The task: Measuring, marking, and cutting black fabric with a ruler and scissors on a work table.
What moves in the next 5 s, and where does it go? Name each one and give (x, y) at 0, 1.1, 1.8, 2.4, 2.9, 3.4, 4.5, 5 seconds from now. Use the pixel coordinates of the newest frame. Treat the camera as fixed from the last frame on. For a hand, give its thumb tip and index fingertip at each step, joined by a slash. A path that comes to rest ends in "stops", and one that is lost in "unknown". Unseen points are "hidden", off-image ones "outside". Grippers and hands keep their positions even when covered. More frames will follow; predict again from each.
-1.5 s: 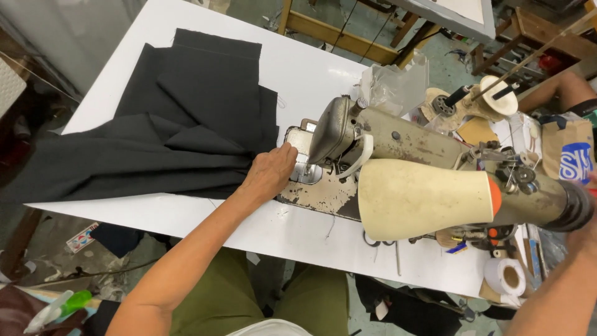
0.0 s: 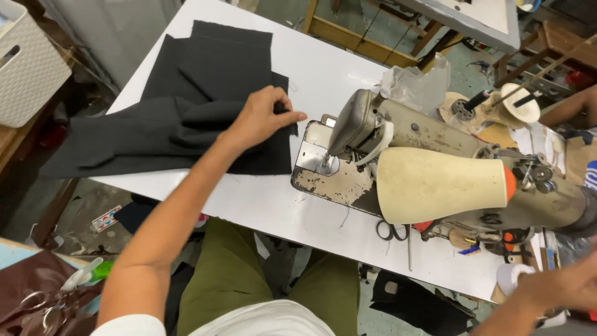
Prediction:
black fabric piece: (177, 138) (243, 212) (277, 262) (218, 249) (204, 224) (225, 223) (256, 223) (258, 219)
left hand: (303, 115)/(286, 114) (280, 108)/(240, 98) (315, 218)/(331, 207) (183, 165)/(179, 176) (283, 89)/(268, 89) (315, 170)/(310, 163) (296, 166)/(296, 172) (294, 165)/(298, 169)

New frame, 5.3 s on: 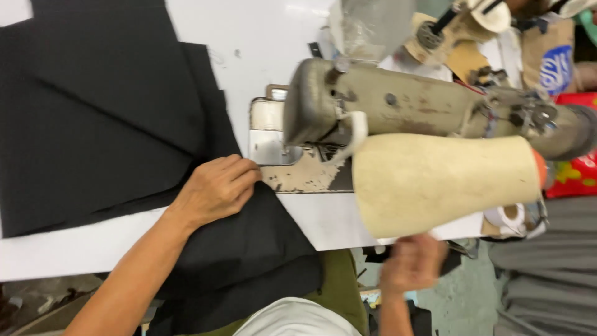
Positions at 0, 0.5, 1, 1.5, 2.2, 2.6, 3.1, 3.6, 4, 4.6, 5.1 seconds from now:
black fabric piece: (238, 252) (224, 252) (191, 260) (207, 254) (200, 259) (200, 256) (201, 265) (201, 280) (149, 244) (148, 240) (149, 235)
stack of folded black fabric panels: (107, 117) (107, 117) (71, 95) (75, 102) stops
left hand: (249, 173)/(254, 178) (261, 161)/(270, 161) (203, 169)/(199, 169) (252, 160)/(252, 165) (264, 163)/(264, 169) (257, 166)/(251, 173) (263, 170)/(264, 170) (261, 195)/(273, 179) (277, 203)/(289, 192) (277, 200)/(288, 191) (273, 188)/(290, 178)
right hand: (414, 243)/(416, 233) (490, 224)/(480, 214) (468, 221)/(460, 216) (479, 232)/(471, 231) (288, 217)/(297, 195) (294, 213)/(280, 194) (289, 211)/(275, 187) (287, 213)/(276, 197) (312, 185)/(299, 184) (307, 178)/(291, 173) (305, 173)/(293, 166)

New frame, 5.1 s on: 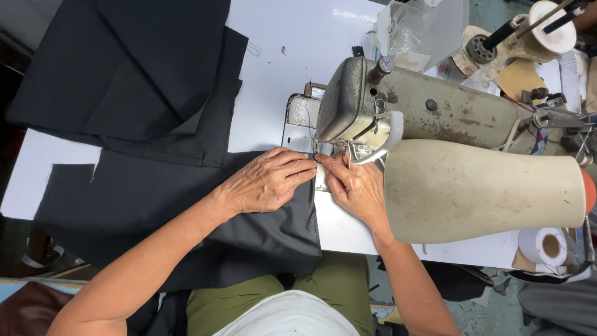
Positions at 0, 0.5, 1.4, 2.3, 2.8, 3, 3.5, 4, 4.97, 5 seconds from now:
black fabric piece: (177, 205) (182, 195) (178, 191) (182, 201) (180, 206) (180, 204) (181, 207) (180, 209) (184, 201) (184, 200)
left hand: (296, 180)/(314, 173) (297, 172)/(315, 165) (296, 173)/(311, 165) (298, 166)/(314, 159) (304, 173)/(315, 165) (306, 180)/(317, 171) (297, 199)/(316, 191) (291, 222)/(315, 212) (297, 217)/(313, 203) (297, 215)/(313, 202)
right hand: (330, 172)/(319, 163) (332, 173)/(322, 163) (326, 179)/(319, 176) (326, 184)/(320, 173) (317, 228)/(323, 206) (318, 238)/(318, 216) (318, 244)/(315, 218) (333, 192)/(322, 182) (330, 175)/(315, 172) (331, 175)/(315, 172)

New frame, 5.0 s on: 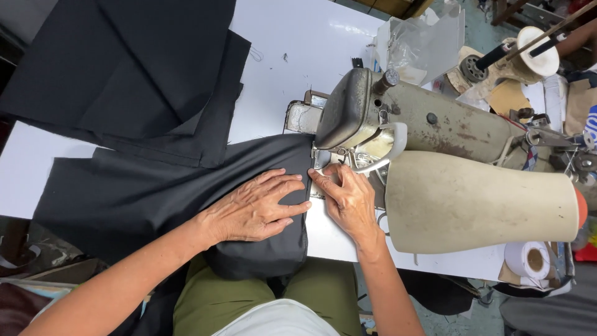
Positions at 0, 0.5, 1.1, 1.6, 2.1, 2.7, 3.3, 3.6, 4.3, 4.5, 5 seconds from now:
black fabric piece: (177, 201) (180, 188) (184, 180) (188, 189) (190, 195) (188, 197) (186, 197) (191, 196) (196, 194) (196, 193) (195, 185)
left hand: (292, 220)/(308, 207) (292, 194)/(306, 185) (302, 172)/(314, 164) (297, 176)/(315, 169) (293, 184)/(312, 174) (294, 191)/(310, 186) (284, 227)/(306, 221) (285, 225)/(304, 222) (287, 219)/(304, 214) (288, 211)/(305, 206) (289, 189)/(304, 188)
right hand: (326, 181)/(310, 177) (324, 180)/(308, 174) (325, 184)/(320, 168) (308, 208)/(329, 180) (308, 242)/(317, 219) (307, 250)/(306, 228) (310, 232)/(306, 223) (330, 178)/(314, 170) (329, 180)/(311, 177) (329, 180)/(312, 179) (326, 183)/(309, 182)

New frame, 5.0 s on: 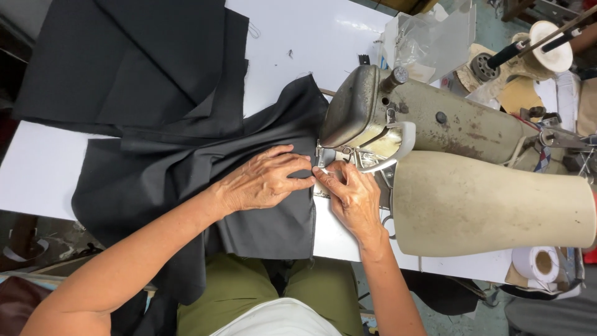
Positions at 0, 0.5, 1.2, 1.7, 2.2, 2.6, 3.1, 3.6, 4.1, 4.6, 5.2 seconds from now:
black fabric piece: (201, 177) (196, 175) (207, 180) (204, 177) (202, 179) (207, 174) (206, 166) (202, 166) (210, 155) (213, 139) (219, 133)
left hand: (294, 183)/(309, 182) (293, 166)/(308, 171) (299, 190)/(320, 177) (298, 206)/(317, 200) (293, 222)/(311, 228) (293, 231)/(309, 233) (291, 227)/(308, 229) (294, 205)/(309, 209) (299, 180)/(312, 184) (304, 160)/(318, 164) (302, 165)/(306, 169)
right hand: (331, 177)/(314, 175) (322, 187)/(315, 172) (316, 229)/(316, 212) (316, 243)/(310, 228) (313, 245)/(310, 243) (337, 174)/(322, 168) (333, 173)/(315, 176) (332, 173)/(315, 174) (331, 173)/(316, 173) (336, 172)/(318, 163) (329, 170)/(317, 174)

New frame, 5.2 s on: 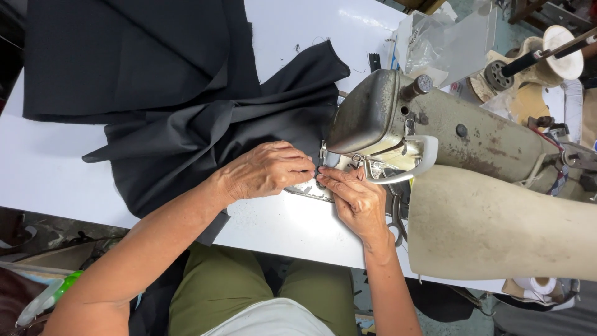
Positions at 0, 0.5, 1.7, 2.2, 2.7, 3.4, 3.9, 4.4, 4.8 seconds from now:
black fabric piece: (215, 135) (213, 138) (195, 151) (198, 138) (190, 146) (183, 184) (182, 181) (185, 181) (160, 193)
black-handled metal scissors: (396, 207) (396, 207) (391, 207) (388, 223) (385, 241) (311, 236) (308, 227) (306, 227) (364, 232)
left hand: (302, 172)/(305, 176) (301, 174)/(304, 177) (315, 125)/(325, 130) (319, 126)/(314, 131) (291, 100)/(296, 108) (286, 163)/(282, 176) (285, 161)/(269, 178) (283, 161)/(281, 174) (242, 153)/(255, 141)
right hand: (330, 180)/(317, 184) (330, 180)/(316, 180) (384, 236)/(383, 221) (399, 244)/(398, 245) (378, 247)/(409, 261) (330, 280)/(320, 246) (316, 273)/(316, 236) (313, 273)/(315, 241) (356, 274)/(370, 249)

